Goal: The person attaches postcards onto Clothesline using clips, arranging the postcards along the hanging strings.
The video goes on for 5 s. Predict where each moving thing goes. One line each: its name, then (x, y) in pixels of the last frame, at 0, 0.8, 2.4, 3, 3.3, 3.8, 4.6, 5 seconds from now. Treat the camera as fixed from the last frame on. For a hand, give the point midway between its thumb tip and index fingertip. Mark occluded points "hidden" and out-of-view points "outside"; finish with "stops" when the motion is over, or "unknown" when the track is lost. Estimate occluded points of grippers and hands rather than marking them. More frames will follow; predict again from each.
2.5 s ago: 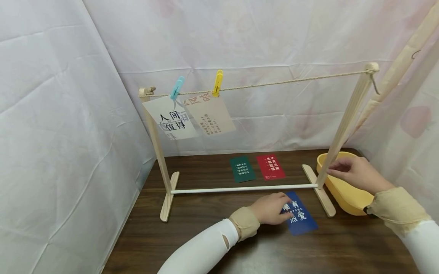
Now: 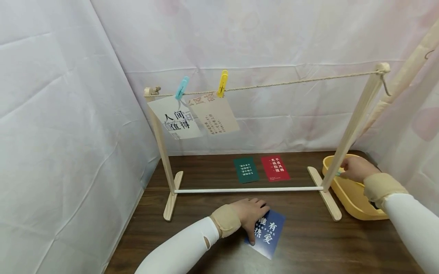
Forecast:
navy blue postcard: (266, 233) (263, 231) (261, 192) (257, 182) (257, 180) (258, 177) (257, 173) (257, 168)
light blue clothespin: (340, 172) hidden hidden hidden hidden hidden (351, 159) (351, 159)
left hand: (263, 229) (259, 221) (256, 185) (252, 177) (252, 175) (251, 172) (250, 166) (249, 161)

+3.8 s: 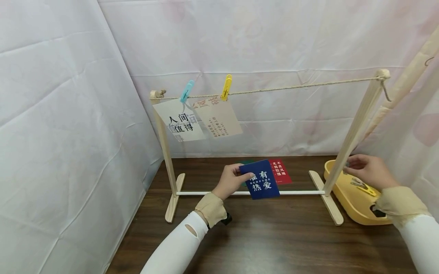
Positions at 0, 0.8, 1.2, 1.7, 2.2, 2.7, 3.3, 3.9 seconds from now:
navy blue postcard: (260, 180) (259, 175) (259, 171) (259, 163) (259, 155) (261, 146) (260, 134) (261, 124)
light blue clothespin: hidden (352, 162) (352, 163) (341, 159) (329, 152) (320, 142) (315, 132) (311, 121)
left hand: (253, 174) (252, 169) (251, 164) (252, 156) (252, 148) (253, 139) (251, 126) (251, 116)
right hand: (345, 167) (355, 163) (356, 163) (345, 161) (334, 154) (325, 144) (319, 135) (314, 122)

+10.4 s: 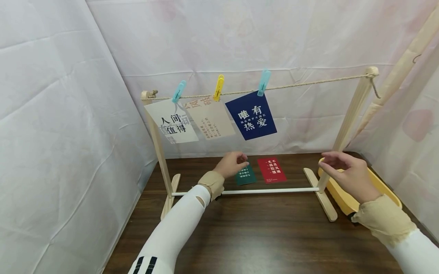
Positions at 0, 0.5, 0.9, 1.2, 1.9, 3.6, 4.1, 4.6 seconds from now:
dark green postcard: (245, 173) (245, 173) (245, 172) (244, 172) (235, 174) (230, 174) (234, 176) (234, 172)
left hand: (247, 163) (243, 171) (242, 176) (240, 179) (235, 181) (227, 173) (232, 174) (233, 171)
right hand: (322, 162) (336, 170) (345, 174) (353, 173) (354, 170) unknown

